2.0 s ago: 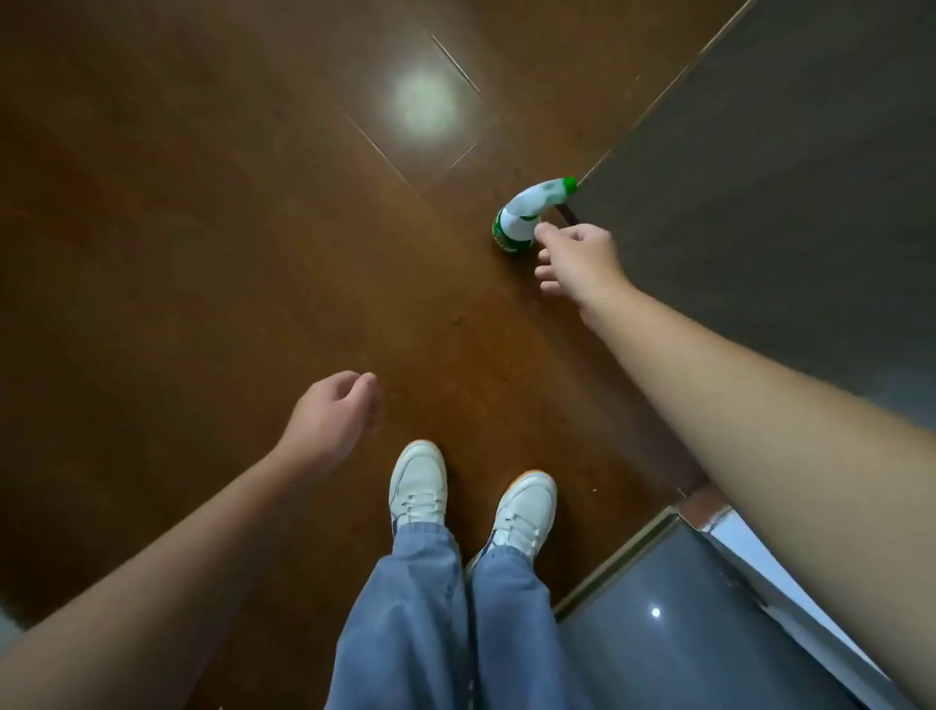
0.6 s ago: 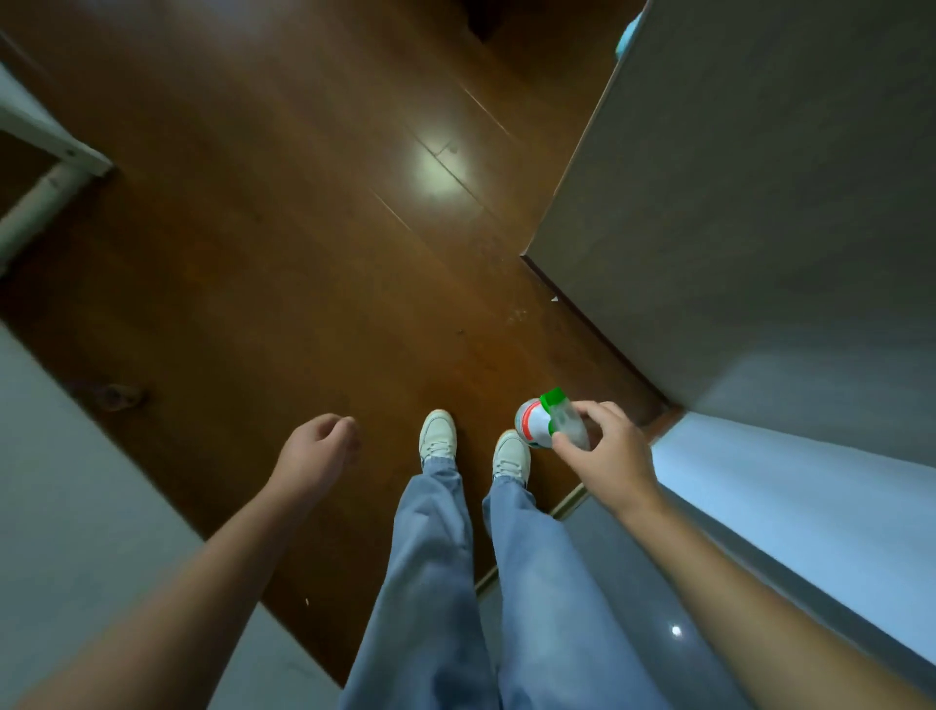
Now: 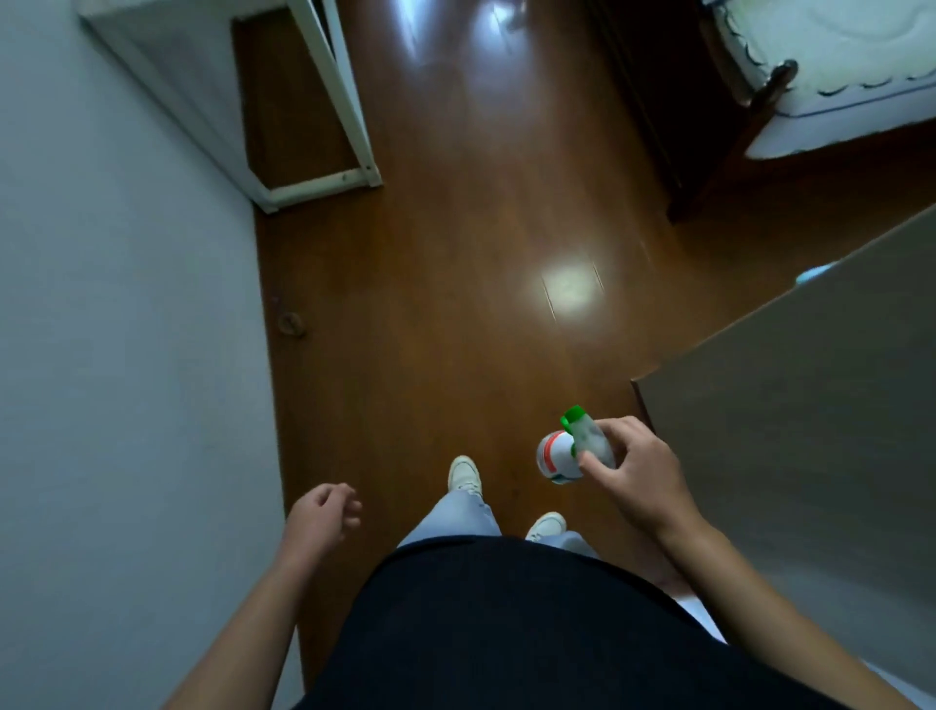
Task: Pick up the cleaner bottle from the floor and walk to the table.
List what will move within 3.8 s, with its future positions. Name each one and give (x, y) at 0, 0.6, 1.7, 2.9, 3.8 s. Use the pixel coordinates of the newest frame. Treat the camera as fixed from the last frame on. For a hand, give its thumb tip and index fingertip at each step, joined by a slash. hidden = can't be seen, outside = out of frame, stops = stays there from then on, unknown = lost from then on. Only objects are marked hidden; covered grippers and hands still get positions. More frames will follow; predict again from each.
white and green spray cleaner bottle: (567, 451) (522, 316) outside outside outside
left hand: (344, 486)/(358, 496) (347, 334)/(359, 345) (327, 57)/(337, 71) outside outside
right hand: (580, 456)/(584, 435) (540, 320)/(542, 304) outside outside outside

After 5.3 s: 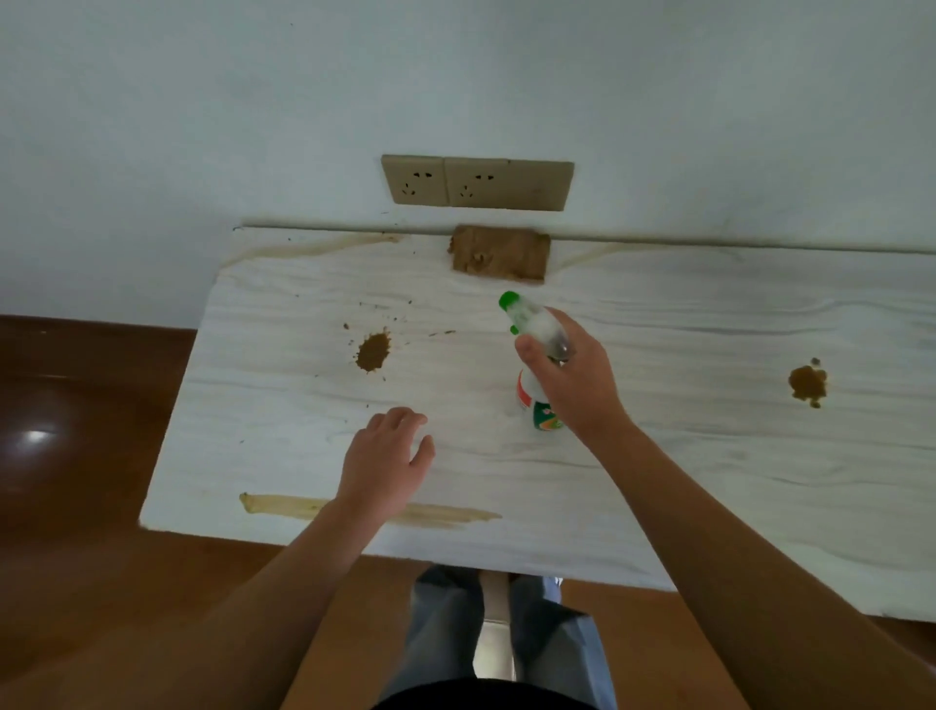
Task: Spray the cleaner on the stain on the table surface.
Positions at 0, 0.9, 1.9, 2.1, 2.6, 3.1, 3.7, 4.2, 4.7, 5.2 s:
white and green spray cleaner bottle: (540, 373) (548, 353) (543, 325) (546, 330) (557, 336) (534, 328) (532, 325) (567, 346) (564, 339) (573, 342)
left hand: (428, 437)/(422, 418) (452, 414)/(450, 390) stops
right hand: (520, 336)/(525, 314) (517, 271)/(520, 294) (527, 239)/(529, 272) (534, 239)/(537, 266) (555, 250)/(551, 279) (519, 240)/(521, 261) (528, 237)/(528, 264) (565, 256)/(561, 289) (572, 246)/(566, 270) (575, 282)/(590, 290)

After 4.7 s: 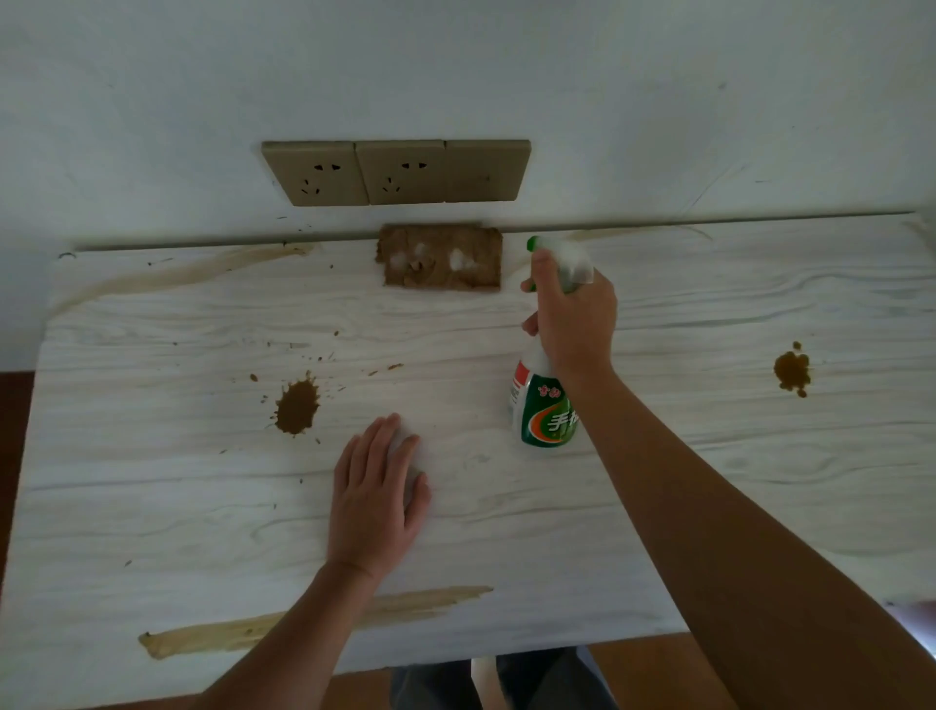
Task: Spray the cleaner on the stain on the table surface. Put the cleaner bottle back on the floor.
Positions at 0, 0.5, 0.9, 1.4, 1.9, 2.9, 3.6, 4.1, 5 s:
white and green spray cleaner bottle: (544, 369) (555, 376) (573, 438) (632, 560) (548, 535) outside outside outside (183, 532)
left hand: (418, 473)/(405, 439) (419, 475)/(407, 440) (430, 480)/(412, 441) (420, 534)/(419, 558) outside outside outside outside (23, 690)/outside
right hand: (542, 252)/(535, 281) (560, 308)/(576, 313) (604, 475)/(626, 430) (702, 612)/(722, 574) (590, 632)/(590, 607) outside outside outside (138, 557)/(141, 543)

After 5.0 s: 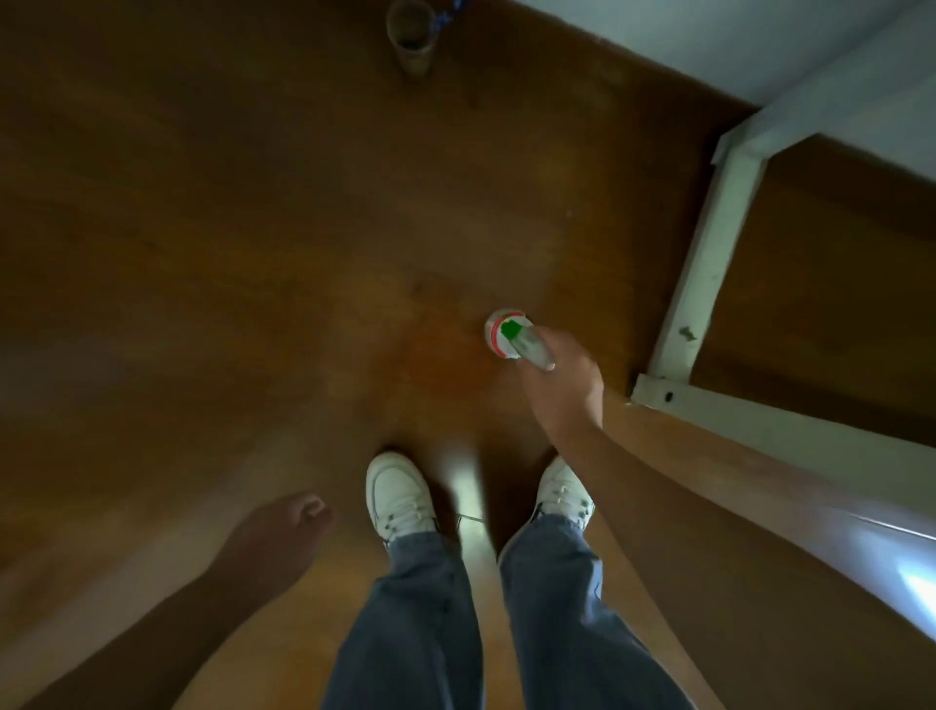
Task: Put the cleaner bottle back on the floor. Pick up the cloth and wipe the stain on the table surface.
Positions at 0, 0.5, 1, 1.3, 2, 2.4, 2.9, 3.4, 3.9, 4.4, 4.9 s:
left hand: (331, 511)/(317, 541) (298, 534)/(283, 570) outside unknown
right hand: (528, 358)/(526, 334) (544, 374)/(569, 352) outside/(768, 708) unknown

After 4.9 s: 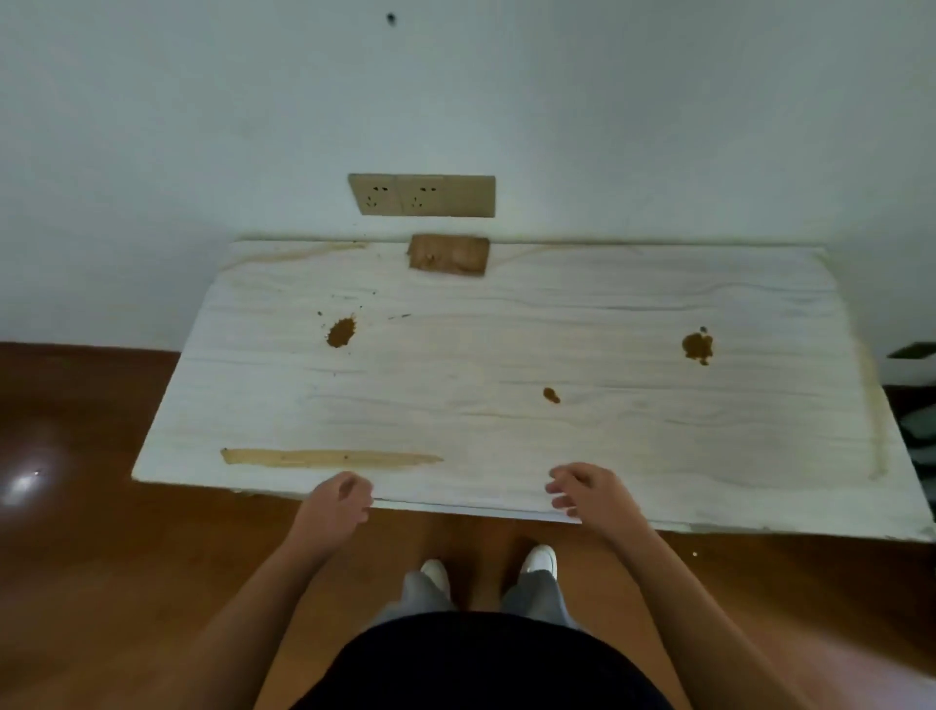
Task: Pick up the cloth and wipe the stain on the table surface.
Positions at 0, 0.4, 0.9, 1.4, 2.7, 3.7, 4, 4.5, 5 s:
brown folded cloth: (448, 255) (448, 255) (448, 255) (446, 258) (459, 310) (485, 303) (540, 274) (535, 274) (512, 286)
left hand: (367, 484)/(373, 496) (364, 394)/(368, 401) (408, 386)/(406, 368) (404, 403)/(407, 374) (404, 398)/(404, 373) (454, 377)/(440, 355) (467, 359)/(455, 339) stops
right hand: (560, 476)/(550, 481) (501, 315)/(495, 323) (468, 270)/(483, 270) (461, 242)/(469, 251) (469, 353)/(467, 342) (482, 314)/(479, 288) (531, 285)/(541, 258) (538, 286)/(530, 266) (518, 297)/(508, 279)

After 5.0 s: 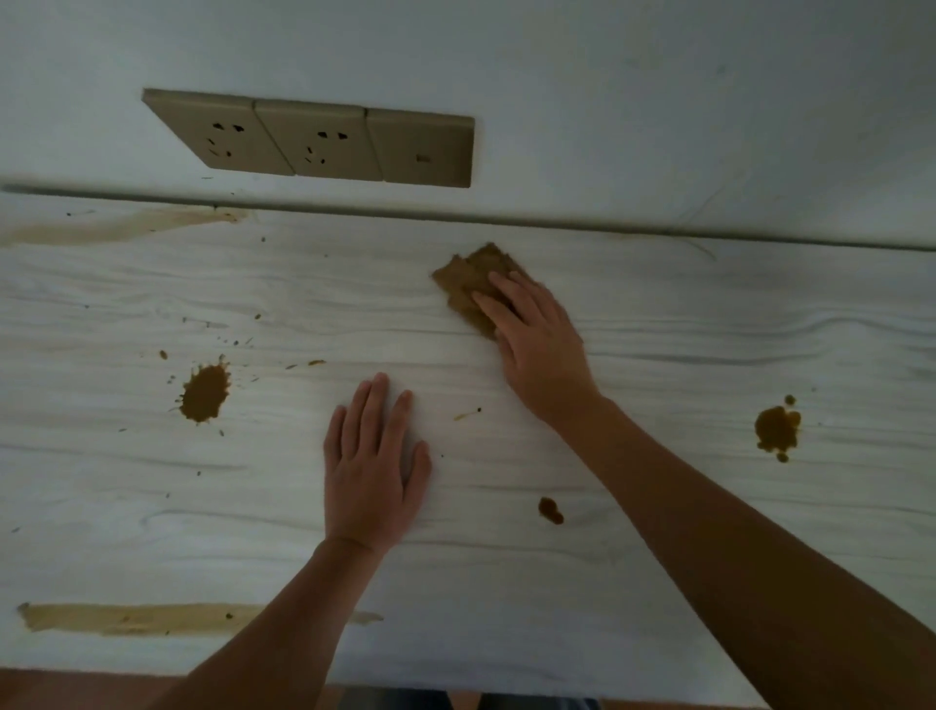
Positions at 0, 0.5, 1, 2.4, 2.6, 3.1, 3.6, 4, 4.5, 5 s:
brown folded cloth: (494, 297) (557, 291) (619, 294) (485, 412) (529, 362) (565, 400) (496, 454) (573, 394) (557, 429) (473, 457)
right hand: (505, 329)/(488, 294) (555, 319)/(541, 283) (604, 320)/(601, 279) (507, 444)/(478, 412) (544, 397)/(527, 357) (583, 439)/(561, 395) (511, 497)/(483, 455) (558, 426)/(561, 371) (571, 472)/(553, 421) (487, 503)/(460, 456)

